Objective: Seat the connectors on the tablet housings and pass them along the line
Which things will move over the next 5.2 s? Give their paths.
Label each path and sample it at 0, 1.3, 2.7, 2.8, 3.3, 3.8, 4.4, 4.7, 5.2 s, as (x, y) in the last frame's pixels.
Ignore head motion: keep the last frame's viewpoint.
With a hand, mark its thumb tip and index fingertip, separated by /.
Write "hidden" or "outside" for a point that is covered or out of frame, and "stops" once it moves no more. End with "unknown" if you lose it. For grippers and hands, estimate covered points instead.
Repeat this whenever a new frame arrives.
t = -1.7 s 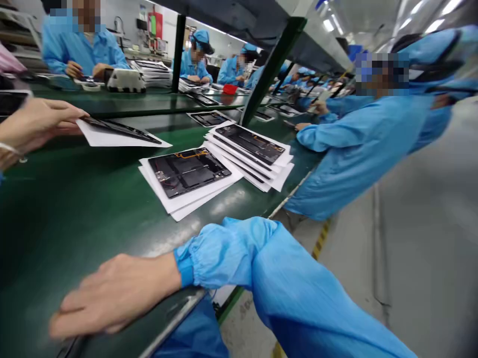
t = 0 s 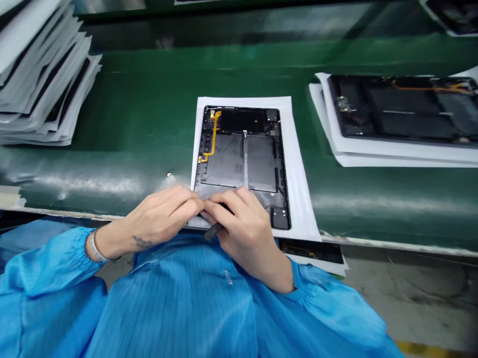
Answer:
black pointed stick tool: (214, 231) (210, 237) (207, 235) (209, 234) (223, 230) (213, 229) (211, 229) (213, 237) (209, 240)
left hand: (192, 211)/(200, 214) (192, 205)/(195, 204) (175, 212)/(193, 203) (175, 206)/(190, 199) (195, 199)/(191, 205) (194, 204)/(201, 202) (199, 201)/(198, 204) (192, 203)/(194, 203) (181, 209)/(196, 200)
right hand: (213, 207)/(203, 207) (210, 215)/(198, 205) (209, 216)/(198, 205) (209, 215)/(197, 206) (225, 209)/(209, 204) (211, 208)/(204, 213) (213, 204)/(206, 213) (220, 210)/(201, 204) (212, 214)/(199, 208)

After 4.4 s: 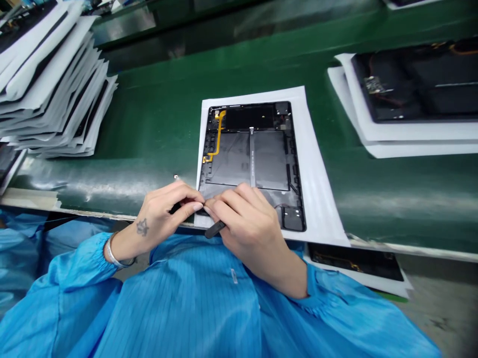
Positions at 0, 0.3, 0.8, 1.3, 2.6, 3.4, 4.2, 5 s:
black pointed stick tool: (215, 229) (217, 237) (213, 240) (234, 224) hidden hidden (263, 263) (264, 279)
left hand: (201, 201)/(201, 204) (196, 204)/(198, 203) (186, 209)/(199, 201) (189, 212)/(199, 206) (183, 226)/(205, 216) (182, 224)/(204, 216) (184, 222)/(201, 215) (187, 216)/(202, 206)
right hand: (216, 204)/(211, 213) (223, 210)/(205, 205) (216, 214)/(204, 209) (219, 247)/(212, 185) (220, 210)/(201, 206) (218, 207)/(202, 203) (251, 261)/(222, 214) (241, 234)/(222, 224)

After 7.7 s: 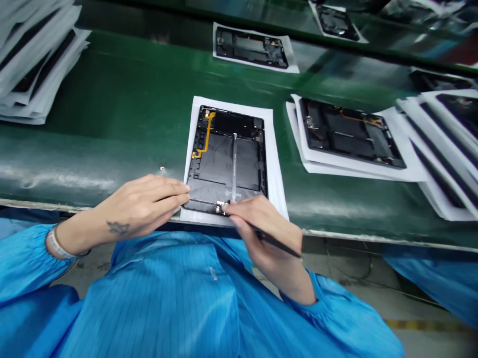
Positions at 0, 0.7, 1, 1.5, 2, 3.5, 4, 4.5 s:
black tablet housing on white sheet: (228, 162) (228, 162) (231, 160) (194, 124) (117, 100) (111, 92) stops
black tablet housing on white sheet: (251, 48) (251, 48) (251, 48) (251, 48) (251, 48) (260, 47) (232, 161) (229, 160)
black pointed stick tool: (263, 234) (291, 216) (265, 225) (318, 227) (288, 147) (350, 215) (361, 264) (289, 211)
left hand: (177, 204)/(190, 199) (182, 174)/(196, 151) (201, 145)/(191, 118) (169, 96)/(162, 111) (105, 87)/(93, 74) (271, 37)/(256, 42) (204, 209)/(214, 185) (182, 182)/(183, 183)
right hand: (232, 219)/(222, 217) (253, 201)/(242, 197) (237, 212)/(227, 215) (273, 209)/(260, 210) (268, 140)/(252, 157) (302, 207)/(280, 203) (320, 234)/(284, 218) (276, 194)/(242, 191)

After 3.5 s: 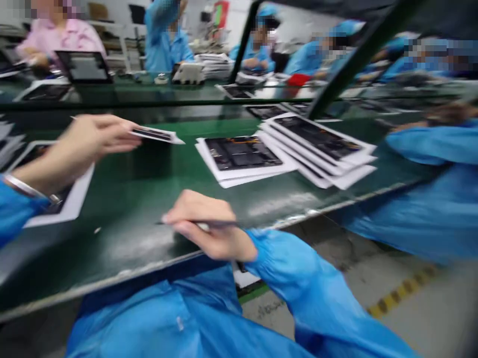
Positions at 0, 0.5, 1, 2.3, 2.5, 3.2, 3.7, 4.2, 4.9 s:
black tablet housing on white sheet: (143, 132) (155, 204) (161, 202) stops
black pointed stick tool: (200, 223) (210, 256) (179, 234) (142, 266) (142, 263) (137, 279) (134, 280) (139, 239) hidden
left hand: (132, 134)/(135, 133) (117, 259)/(137, 231) (112, 239)/(116, 239) (117, 241)/(121, 237) (116, 243)/(121, 243) (116, 246)/(120, 246) (101, 257)/(116, 242) (112, 255)/(124, 235) (120, 249)/(133, 224)
right hand: (169, 229)/(159, 231) (193, 244)/(172, 241) (170, 223)/(152, 230) (133, 242)/(130, 251) (132, 240)/(131, 250) (135, 249)/(127, 245) (133, 250)/(125, 246) (137, 242)/(127, 222) (141, 247)/(124, 243)

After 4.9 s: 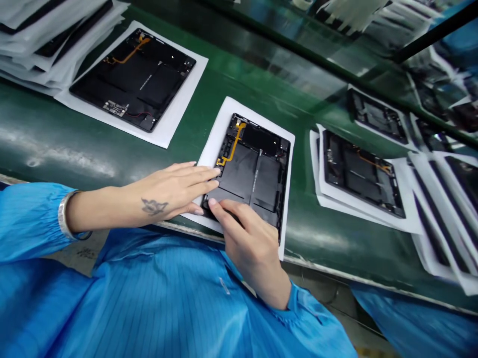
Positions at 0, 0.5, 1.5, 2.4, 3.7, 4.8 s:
black tablet housing on white sheet: (249, 173) (249, 173) (249, 173) (249, 173) (249, 173) (226, 117)
black pointed stick tool: hidden hidden (312, 280) (271, 238) (280, 257) (387, 293)
left hand: (202, 206)/(218, 186) (202, 207)/(218, 187) (190, 204)/(208, 197) (207, 212)/(219, 206) (222, 218)/(228, 212) (217, 68)/(208, 87)
right hand: (223, 217)/(209, 202) (217, 217)/(212, 207) (292, 264)/(252, 218) (240, 223)/(232, 217) (249, 237)/(241, 233) (341, 257)/(330, 256)

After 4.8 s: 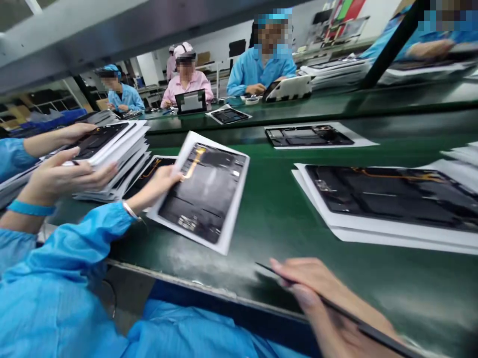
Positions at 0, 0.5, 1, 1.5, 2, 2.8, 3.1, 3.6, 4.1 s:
black tablet housing on white sheet: (203, 189) (158, 181) stops
black tablet housing on white sheet: (308, 135) (308, 135) (308, 135) (300, 136) (286, 135) (245, 225) (249, 229) stops
black pointed stick tool: (332, 306) (306, 237) (268, 239) (265, 239) (251, 236) hidden outside (243, 286) (218, 288)
left hand: (180, 174)/(186, 178) (132, 146)/(135, 152) (255, 141)/(250, 137) (264, 134)/(256, 131) (272, 128)/(264, 126) (250, 318)/(266, 271) (208, 265)/(226, 250) (207, 271)/(203, 272) (202, 258)/(208, 258)
right hand: (291, 278)/(272, 274) (270, 228)/(259, 233) (252, 233)/(247, 242) (247, 236)/(243, 240) (237, 244)/(238, 245) outside (300, 344)/(252, 300) (226, 265)/(213, 260) (222, 266)/(213, 271)

